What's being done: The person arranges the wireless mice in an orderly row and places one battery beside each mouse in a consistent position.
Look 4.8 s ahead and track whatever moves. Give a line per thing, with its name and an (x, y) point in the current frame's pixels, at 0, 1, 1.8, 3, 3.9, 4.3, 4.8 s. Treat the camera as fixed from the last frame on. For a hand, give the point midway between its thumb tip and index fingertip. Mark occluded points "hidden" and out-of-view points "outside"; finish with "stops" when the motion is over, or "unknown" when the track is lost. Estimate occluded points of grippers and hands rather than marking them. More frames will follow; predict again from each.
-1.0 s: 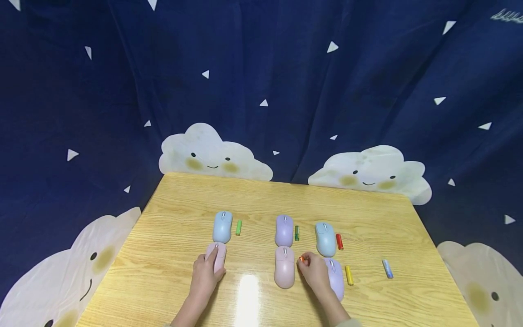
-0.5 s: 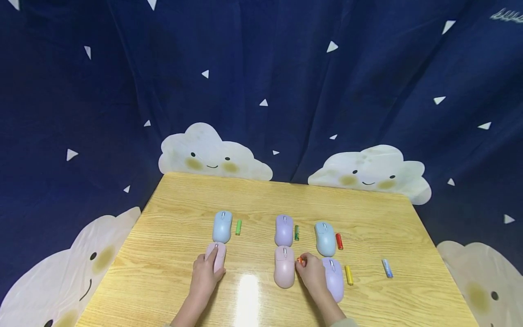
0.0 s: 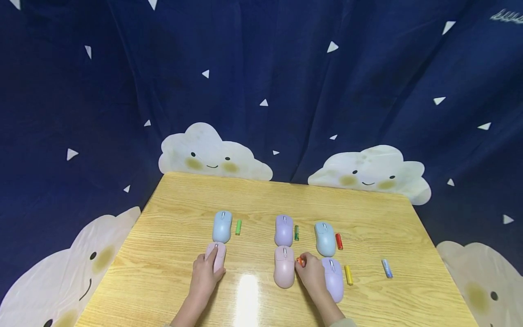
light blue battery: (387, 268) hidden (384, 263) (361, 249) (268, 245) (245, 253) (233, 259)
right hand: (300, 260) (368, 240) (385, 259) (361, 247) (270, 241) (246, 248) (235, 255)

